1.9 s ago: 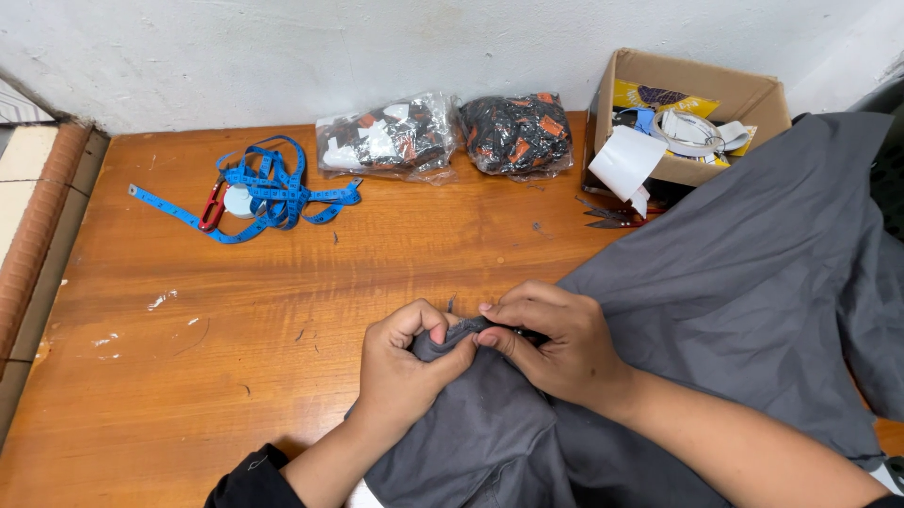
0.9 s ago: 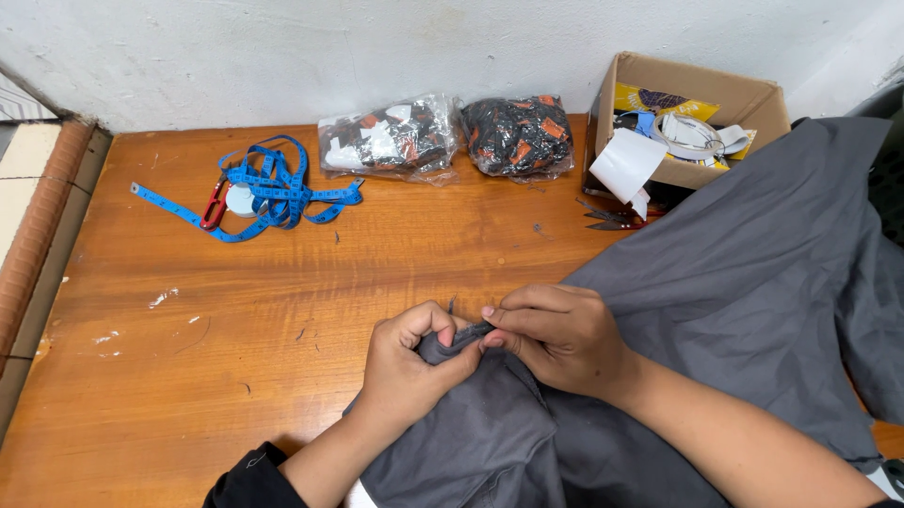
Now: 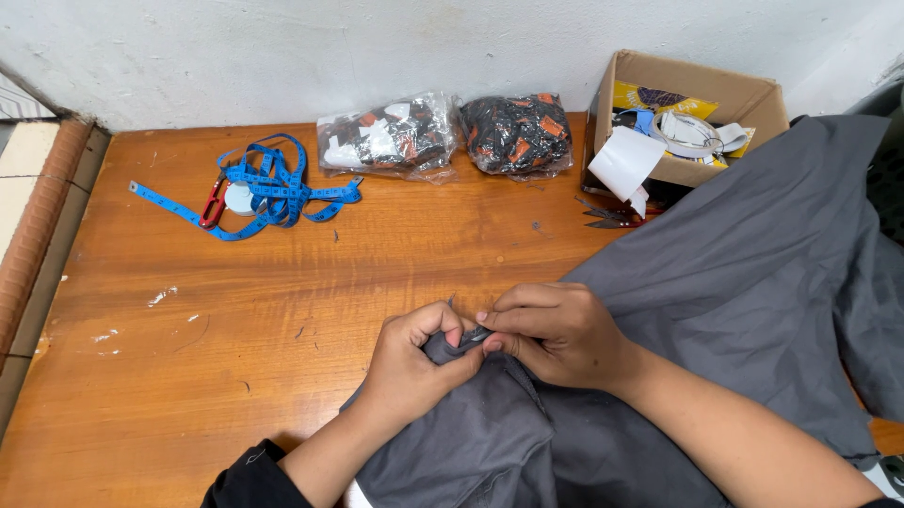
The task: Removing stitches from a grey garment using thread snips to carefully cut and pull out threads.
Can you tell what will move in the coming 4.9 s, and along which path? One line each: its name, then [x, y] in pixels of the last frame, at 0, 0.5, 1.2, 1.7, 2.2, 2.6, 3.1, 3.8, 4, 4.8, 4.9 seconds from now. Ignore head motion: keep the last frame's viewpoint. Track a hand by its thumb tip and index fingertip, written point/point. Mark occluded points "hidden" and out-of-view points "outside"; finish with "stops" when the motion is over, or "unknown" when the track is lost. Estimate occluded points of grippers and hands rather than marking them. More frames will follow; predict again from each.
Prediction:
left hand: [482, 348]/[449, 350] [483, 353]/[454, 352] [493, 354]/[452, 353] [457, 333]/[449, 353] [451, 343]/[445, 365] [457, 336]/[443, 359] [468, 338]/[441, 360] [459, 330]/[438, 359] [462, 325]/[441, 358] stops

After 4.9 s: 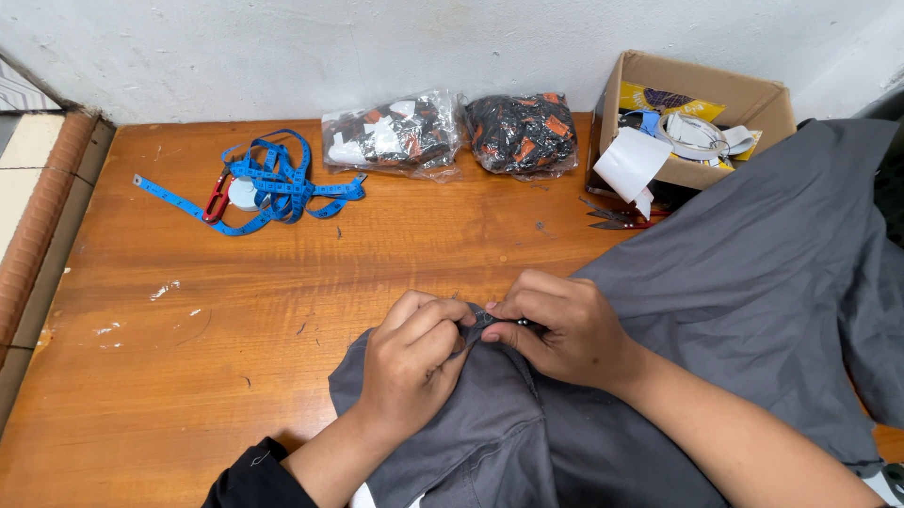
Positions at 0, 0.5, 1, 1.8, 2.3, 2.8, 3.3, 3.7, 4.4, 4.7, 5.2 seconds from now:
left hand: [465, 320]/[447, 353] [473, 323]/[447, 352] [473, 322]/[447, 355] [469, 321]/[448, 352] [468, 323]/[451, 354] [476, 323]/[453, 353] [480, 326]/[454, 354] stops
right hand: [485, 334]/[496, 319] [486, 333]/[494, 319] [482, 341]/[483, 317] [486, 336]/[489, 318] [483, 342]/[489, 320] [478, 345]/[488, 323] [480, 353]/[485, 318] [477, 351]/[487, 322] [489, 352]/[499, 325] stops

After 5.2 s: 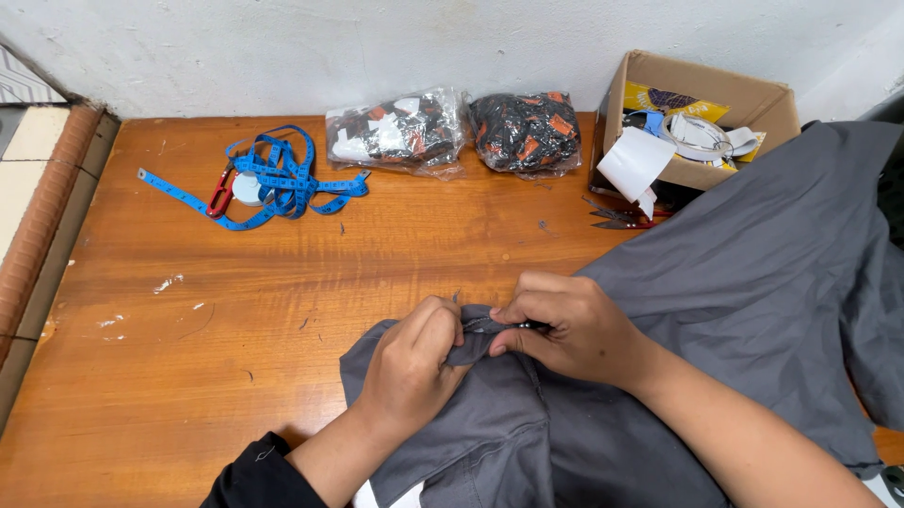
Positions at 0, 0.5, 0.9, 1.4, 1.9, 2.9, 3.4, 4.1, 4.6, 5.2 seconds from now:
black thread snips: [516, 325] [516, 327] [514, 327] [513, 331] [514, 335] [519, 338] [519, 340] [538, 305] [529, 328] [532, 303]
left hand: [481, 329]/[449, 346] [479, 332]/[453, 348] [477, 332]/[451, 352] [466, 333]/[451, 356] [456, 340]/[455, 356] [455, 342]/[453, 362] [472, 347]/[455, 360] [513, 364]/[463, 344] [476, 343]/[460, 356] [497, 337]/[464, 349]
right hand: [492, 349]/[499, 325] [490, 349]/[497, 328] [487, 353]/[491, 331] [488, 356]/[490, 328] [488, 355]/[493, 333] [486, 361]/[490, 339] [483, 360]/[497, 346] [497, 318]/[501, 316] [483, 353]/[478, 341] [497, 304]/[495, 316]

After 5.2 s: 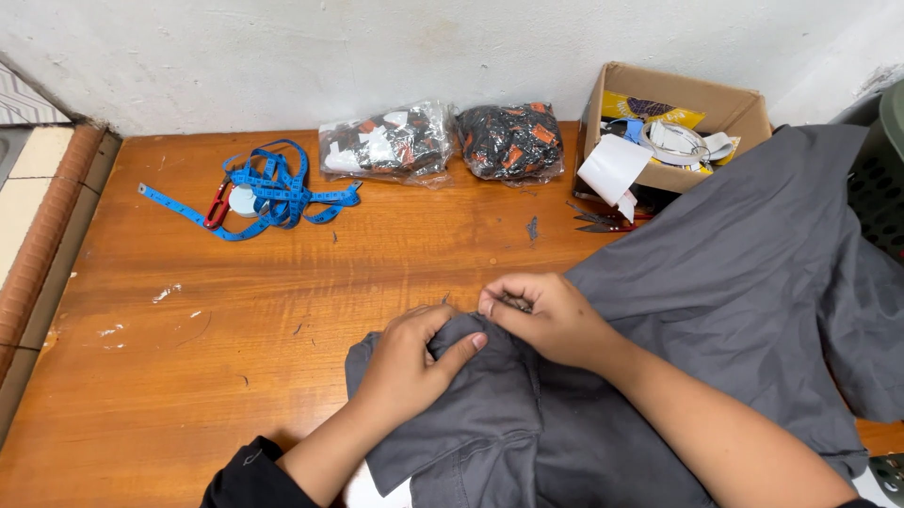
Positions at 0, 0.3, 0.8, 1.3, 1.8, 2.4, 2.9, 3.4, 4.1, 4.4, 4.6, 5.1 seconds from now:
grey garment: [654, 330] [650, 328] [639, 320] stops
black thread snips: [517, 303] [563, 241] [541, 255] [517, 306] [525, 300] [517, 268] [515, 295] [502, 301] stops
left hand: [483, 336]/[452, 349] [478, 327]/[468, 327] [461, 318]/[429, 331] [465, 324]/[442, 305] [486, 343]/[491, 317] [470, 325]/[469, 306] [471, 327]/[471, 310] stops
right hand: [483, 305]/[481, 317] [540, 225]/[504, 229] [514, 255]/[508, 258] [476, 339]/[480, 311] [489, 318]/[481, 308] [518, 273]/[495, 267] [526, 271]/[532, 305] [509, 273]/[534, 312] stops

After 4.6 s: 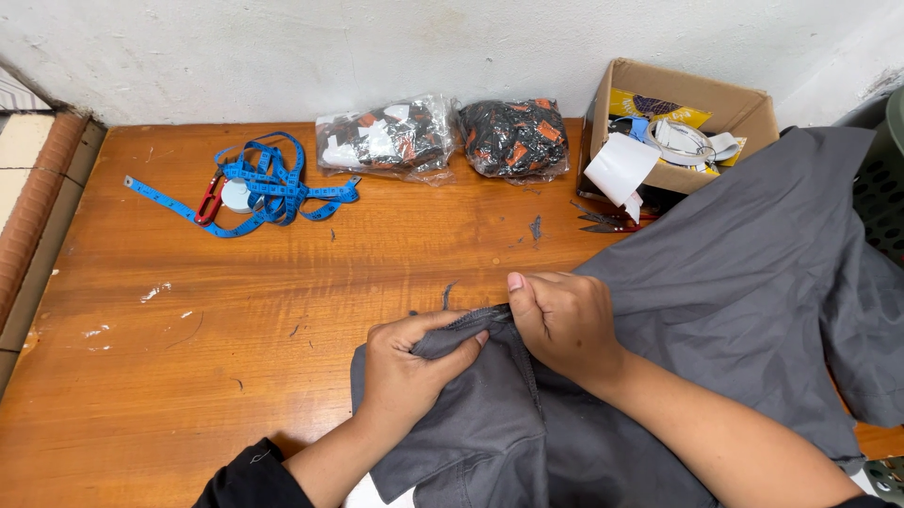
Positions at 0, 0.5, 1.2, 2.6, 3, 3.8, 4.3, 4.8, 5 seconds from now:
black thread snips: [507, 309] [504, 308] [502, 312] [502, 314] [502, 315] [502, 320] [498, 323] stops
right hand: [520, 277]/[547, 320] [515, 276]/[540, 320] [514, 279]/[541, 321] [517, 280]/[548, 321] [515, 281]/[544, 319] [515, 282]/[547, 323] [509, 287]/[542, 324] [508, 289]/[539, 323] [502, 293]/[535, 327]

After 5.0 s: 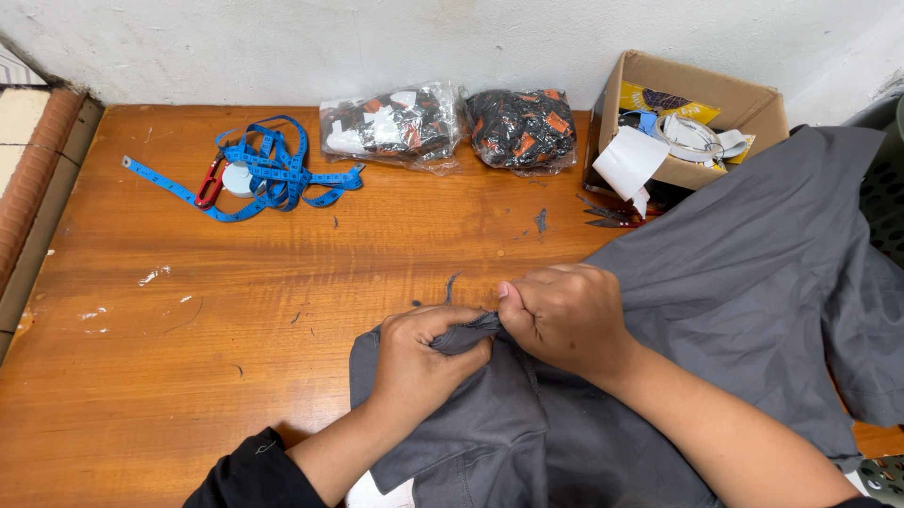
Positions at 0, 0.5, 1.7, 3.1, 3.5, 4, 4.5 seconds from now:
left hand: [487, 336]/[491, 318] [485, 339]/[492, 321] [481, 330]/[498, 307] [484, 342]/[475, 305] [485, 342]/[474, 304] [484, 342]/[470, 303] [483, 341]/[467, 306]

